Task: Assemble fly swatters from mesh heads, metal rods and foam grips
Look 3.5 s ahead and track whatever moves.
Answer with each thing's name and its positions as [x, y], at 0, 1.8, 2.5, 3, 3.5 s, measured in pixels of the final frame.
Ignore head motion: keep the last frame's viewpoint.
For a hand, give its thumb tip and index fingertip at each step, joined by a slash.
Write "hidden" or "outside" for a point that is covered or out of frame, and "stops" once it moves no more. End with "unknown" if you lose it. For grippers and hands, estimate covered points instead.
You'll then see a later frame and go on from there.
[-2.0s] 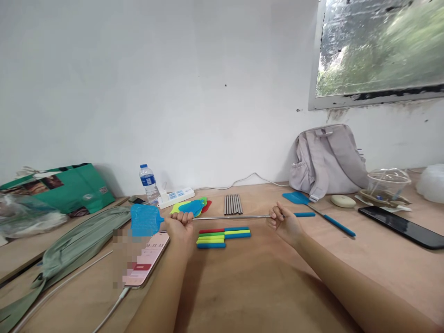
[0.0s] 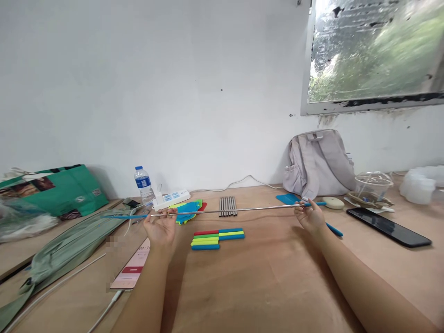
blue fly swatter with telescopic metal rod: [219, 211] [244, 217] [235, 216] [232, 215] [229, 218]
left hand: [150, 213]/[158, 213] [120, 229]/[133, 215] [126, 231]/[135, 219] [152, 227]/[157, 218] [166, 227]/[169, 219]
right hand: [308, 199]/[307, 203] [363, 205]/[355, 208] [333, 204]/[333, 204] [314, 200]/[312, 204] [297, 203]/[291, 210]

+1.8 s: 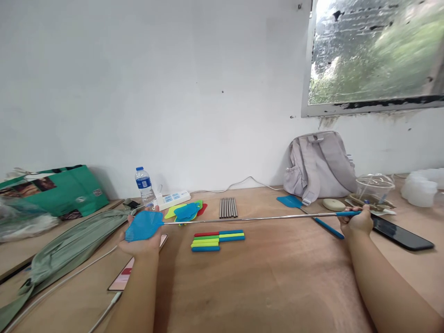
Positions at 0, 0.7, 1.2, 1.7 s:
blue fly swatter with telescopic metal rod: [244, 219] [235, 218] [232, 217] [229, 220]
left hand: [119, 230]/[133, 216] [126, 232]/[135, 220] [152, 228]/[157, 219] [166, 228]/[169, 220]
right hand: [364, 207]/[356, 210] [334, 206]/[334, 206] [314, 202]/[312, 206] [297, 205]/[292, 212]

